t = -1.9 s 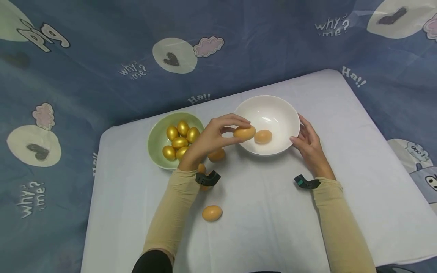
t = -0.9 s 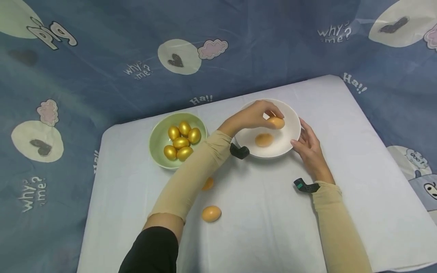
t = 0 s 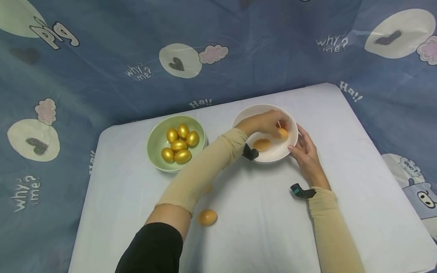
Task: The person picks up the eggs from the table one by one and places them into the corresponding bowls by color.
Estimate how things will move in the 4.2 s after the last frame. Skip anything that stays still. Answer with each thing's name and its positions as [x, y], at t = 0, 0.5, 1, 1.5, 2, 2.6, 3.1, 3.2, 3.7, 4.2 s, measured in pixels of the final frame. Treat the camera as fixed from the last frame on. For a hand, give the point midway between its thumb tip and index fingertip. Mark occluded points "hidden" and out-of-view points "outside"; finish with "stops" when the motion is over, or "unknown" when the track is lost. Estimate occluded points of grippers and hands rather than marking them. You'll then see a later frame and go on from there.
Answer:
brown egg: [281, 133] [276, 138] [266, 138] stops
left hand: [276, 134] [271, 138] [271, 136] [257, 147] [231, 176] [205, 204] [203, 217] [204, 218] [205, 218] [206, 213]

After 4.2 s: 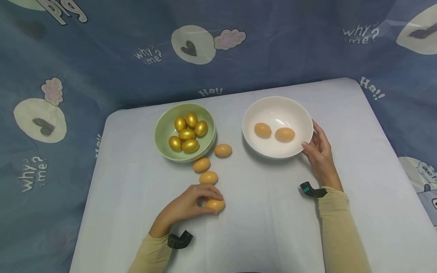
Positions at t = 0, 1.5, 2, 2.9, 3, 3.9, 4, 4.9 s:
brown egg: [215, 205] [246, 155] [263, 133] [284, 115] [287, 117] [289, 129] [285, 133] [283, 129]
left hand: [213, 207] [245, 157] [262, 134] [283, 115] [285, 117] [288, 128] [288, 129] [285, 122]

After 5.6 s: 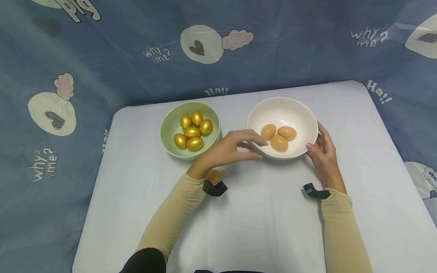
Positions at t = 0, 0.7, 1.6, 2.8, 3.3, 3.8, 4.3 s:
brown egg: [214, 177] [206, 177] [186, 193] [216, 176] [239, 157] [262, 134] [283, 119]
left hand: [257, 152] [208, 179] [188, 193] [217, 176] [241, 159] [265, 138] [283, 123]

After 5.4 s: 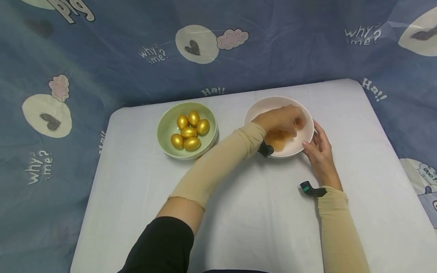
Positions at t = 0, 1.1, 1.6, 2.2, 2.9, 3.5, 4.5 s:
brown egg: [295, 127] [284, 136] stops
brown egg: [224, 149] [224, 149] hidden hidden [233, 153] [237, 144] [278, 120]
left hand: [289, 131] [259, 130] [235, 147] [224, 150] [231, 155] [239, 145] [278, 120]

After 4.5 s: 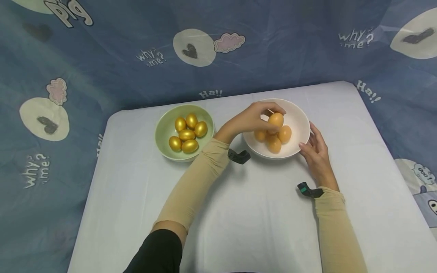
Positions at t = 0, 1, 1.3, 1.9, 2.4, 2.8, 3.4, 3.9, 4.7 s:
brown egg: [275, 121] [286, 129] stops
brown egg: [198, 164] [198, 164] [198, 164] [198, 164] [198, 164] [198, 164] [202, 164] [213, 170] [236, 168]
left hand: [275, 121] [285, 124] [283, 121] [254, 126] [215, 157] [185, 174] [193, 169] [211, 171] [233, 169]

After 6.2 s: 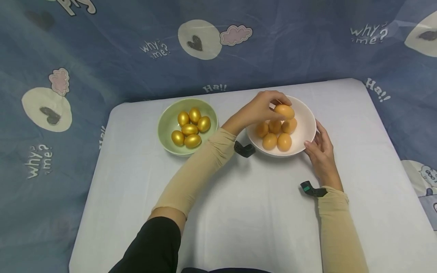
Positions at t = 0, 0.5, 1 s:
brown egg: [284, 111] [294, 111] [287, 115]
left hand: [281, 113] [290, 112] [284, 114]

